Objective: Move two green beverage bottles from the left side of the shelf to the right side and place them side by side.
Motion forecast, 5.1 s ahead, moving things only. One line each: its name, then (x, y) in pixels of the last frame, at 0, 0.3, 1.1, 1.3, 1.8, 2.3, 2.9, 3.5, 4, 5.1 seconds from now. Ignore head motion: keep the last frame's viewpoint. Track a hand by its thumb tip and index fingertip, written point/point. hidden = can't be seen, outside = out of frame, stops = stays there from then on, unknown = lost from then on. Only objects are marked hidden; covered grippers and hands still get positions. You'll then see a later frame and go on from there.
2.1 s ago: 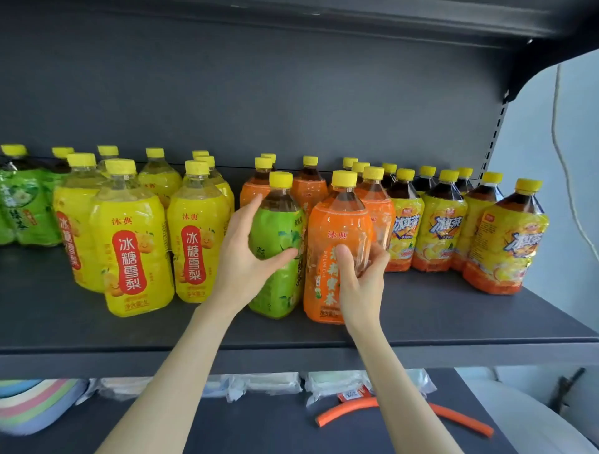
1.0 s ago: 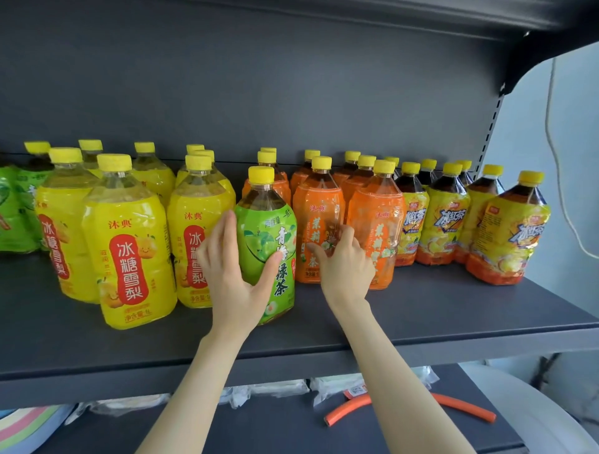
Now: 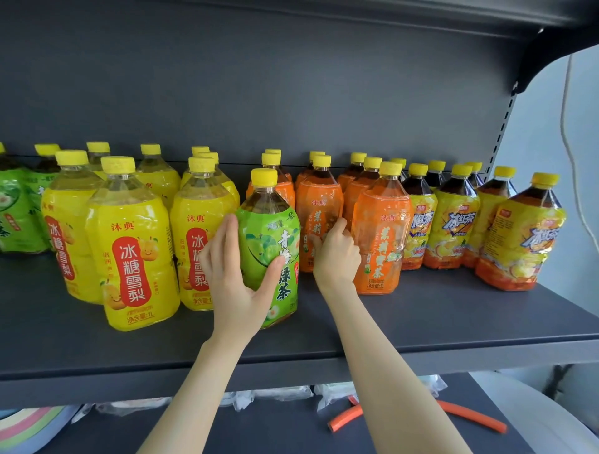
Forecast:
green plum tea bottle: (268, 250) (267, 251) (266, 251) (267, 252) (271, 265) (42, 273) outside outside outside (14, 219)
yellow pear drink bottle: (132, 249) (132, 249) (132, 249) (132, 249) (132, 249) (132, 249) (116, 249) (43, 256) (81, 234) (87, 231)
left hand: (280, 252)/(232, 215) (281, 252)/(233, 216) (288, 271)/(231, 243) (281, 270)/(234, 245) (259, 267)/(246, 246) outside/(19, 255) outside outside outside outside
right hand: (316, 232)/(341, 220) (331, 235)/(343, 230) (343, 249)/(364, 230) (285, 252)/(287, 242) (276, 269)/(277, 258) (132, 263)/(158, 250) (76, 266)/(155, 251) (3, 278)/(81, 251) (47, 244)/(112, 227) outside/(30, 192)

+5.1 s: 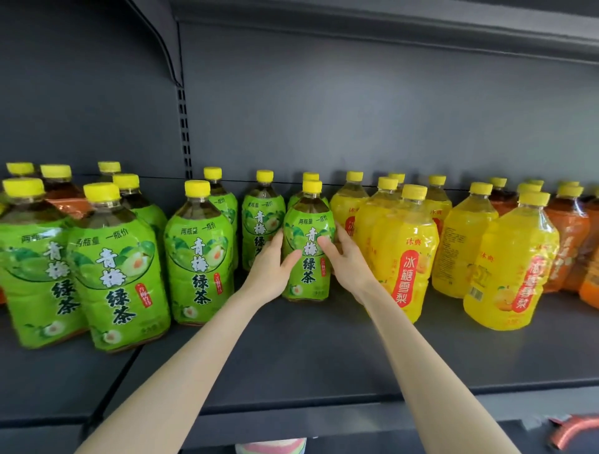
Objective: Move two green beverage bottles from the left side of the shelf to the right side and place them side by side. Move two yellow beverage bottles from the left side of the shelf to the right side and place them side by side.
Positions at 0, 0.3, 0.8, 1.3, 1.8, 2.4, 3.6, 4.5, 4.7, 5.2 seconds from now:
yellow pear drink bottle: (405, 256) (405, 256) (405, 256) (405, 256) (405, 256) (405, 256) (436, 255) (413, 240) (413, 240) (431, 235)
yellow pear drink bottle: (374, 225) (374, 225) (374, 225) (374, 225) (374, 225) (374, 225) (383, 237) (364, 239) stops
green plum tea bottle: (199, 255) (199, 255) (206, 248) (211, 236) (206, 234) stops
left hand: (305, 248)/(289, 227) (254, 277)/(249, 259) (225, 286)/(199, 222) (232, 266)/(208, 212) (226, 265)/(205, 214) (256, 263)/(241, 240) (403, 249)/(358, 224) (372, 253)/(338, 231) (371, 253)/(339, 233) (428, 271)/(420, 267)
right hand: (315, 234)/(322, 219) (305, 252)/(330, 223) (298, 270)/(338, 229) (298, 268)/(338, 221) (298, 268)/(337, 222) (315, 262)/(333, 238) (444, 258)/(456, 232) (415, 239)/(435, 220) (416, 239)/(434, 220) (483, 257)/(482, 249)

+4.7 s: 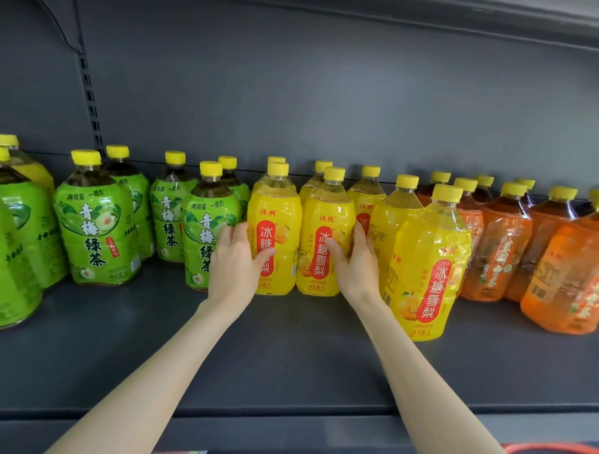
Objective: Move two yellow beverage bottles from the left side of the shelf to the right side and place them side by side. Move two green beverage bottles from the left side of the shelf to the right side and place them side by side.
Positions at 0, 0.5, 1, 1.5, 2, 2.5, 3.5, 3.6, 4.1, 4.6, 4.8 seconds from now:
yellow pear drink bottle: (431, 265) (431, 265) (419, 266) (356, 258) (343, 256) (364, 259) (393, 258) (395, 258) (389, 260) stops
yellow pear drink bottle: (392, 225) (392, 225) (392, 225) (400, 241) (382, 237) (366, 219) stops
left hand: (275, 246)/(245, 223) (324, 270)/(318, 265) (439, 312)/(396, 252) (372, 296)/(332, 245) (356, 292)/(319, 244) (375, 298)/(342, 255) (389, 303)/(373, 269) (381, 305)/(368, 284) (203, 330)/(206, 297) outside outside
right hand: (329, 234)/(358, 214) (380, 257)/(384, 249) (434, 271)/(440, 245) (410, 244)/(422, 228) (380, 244)/(399, 233) (430, 242)/(405, 235) (406, 285)/(408, 256) (413, 298)/(417, 269) (288, 303)/(291, 282) outside outside

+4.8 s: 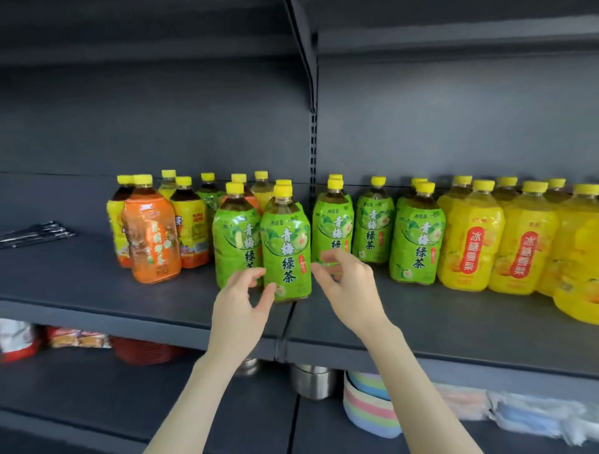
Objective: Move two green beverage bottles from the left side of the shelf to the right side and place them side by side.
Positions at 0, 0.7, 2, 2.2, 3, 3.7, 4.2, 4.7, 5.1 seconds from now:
green plum tea bottle: (285, 245) (284, 244) (434, 255) (434, 255) (432, 256) (431, 256) (434, 252) (430, 250) (428, 251)
green plum tea bottle: (237, 237) (237, 238) (376, 240) (377, 238) (376, 230) stops
left hand: (273, 282)/(267, 268) (247, 236)/(223, 225) (384, 250)/(355, 228) (382, 244)/(354, 225) (378, 236)/(353, 228) (371, 249)/(319, 220) (427, 271)/(400, 242) (425, 277)/(399, 239) (393, 275)/(391, 265)
right hand: (311, 262)/(317, 253) (276, 242)/(292, 236) (434, 254)/(441, 239) (434, 254)/(443, 240) (435, 256)/(441, 240) (430, 254)/(438, 243) (430, 248)/(440, 237) (428, 252)/(440, 237) (434, 270)/(437, 265)

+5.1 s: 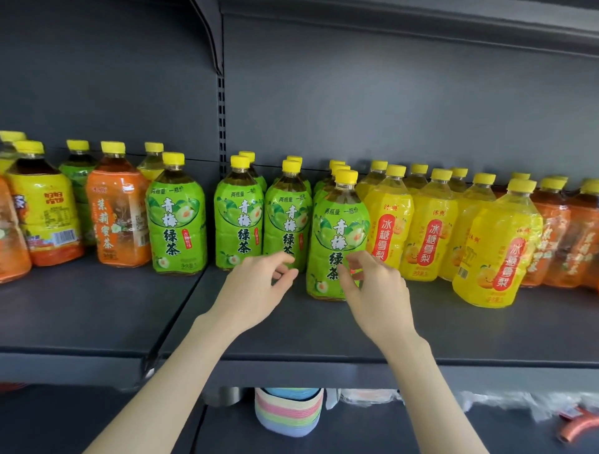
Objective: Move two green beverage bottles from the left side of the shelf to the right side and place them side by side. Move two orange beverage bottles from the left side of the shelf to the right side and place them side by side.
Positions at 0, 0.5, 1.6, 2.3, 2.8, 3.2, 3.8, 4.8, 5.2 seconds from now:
green plum tea bottle: (177, 216) (177, 216) (127, 207) (90, 202) outside outside outside hidden hidden
orange jasmine tea bottle: (120, 208) (120, 208) (116, 202) (105, 204) (60, 221) (61, 221) (18, 256) outside outside
orange jasmine tea bottle: (10, 234) (10, 234) (10, 234) (10, 234) (10, 234) outside outside outside outside
left hand: (296, 268)/(297, 256) (134, 231)/(138, 228) (124, 207)/(103, 181) (110, 209)/(91, 182) outside outside outside unknown
right hand: (339, 261)/(344, 255) (193, 221)/(200, 218) (125, 207)/(189, 191) (125, 209)/(193, 187) (29, 216)/(107, 200) (28, 223)/(93, 209) outside/(57, 242) unknown

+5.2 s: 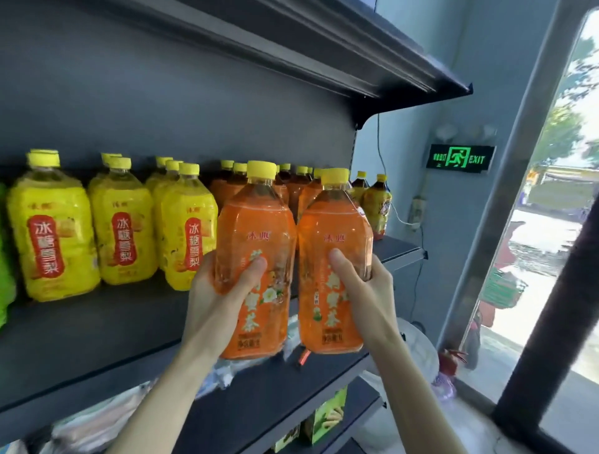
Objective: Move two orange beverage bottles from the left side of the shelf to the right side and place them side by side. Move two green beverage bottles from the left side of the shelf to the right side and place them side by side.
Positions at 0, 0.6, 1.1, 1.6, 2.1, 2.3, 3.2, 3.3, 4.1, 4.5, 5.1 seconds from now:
orange jasmine tea bottle: (334, 265) (336, 223) (319, 217) (311, 213) (303, 212) (307, 212) (303, 212) (304, 212) (320, 209) hidden hidden
orange jasmine tea bottle: (256, 264) (296, 231) (275, 225) (265, 220) (260, 220) (259, 220) (257, 220) (257, 220) (255, 216) (255, 216) hidden
left hand: (265, 262)/(249, 240) (311, 230)/(278, 219) (295, 237)/(251, 221) (280, 229)/(242, 215) (276, 230)/(239, 222) (277, 231)/(238, 224) (278, 232)/(231, 219) (279, 233)/(232, 219) (237, 225)/(220, 226) outside unknown
right hand: (330, 256)/(333, 257) (326, 222)/(319, 220) (307, 236)/(312, 218) (298, 229)/(314, 204) (292, 233)/(308, 207) (298, 232)/(326, 199) (301, 230)/(334, 200) (302, 230)/(335, 200) (263, 221)/(258, 220) outside unknown

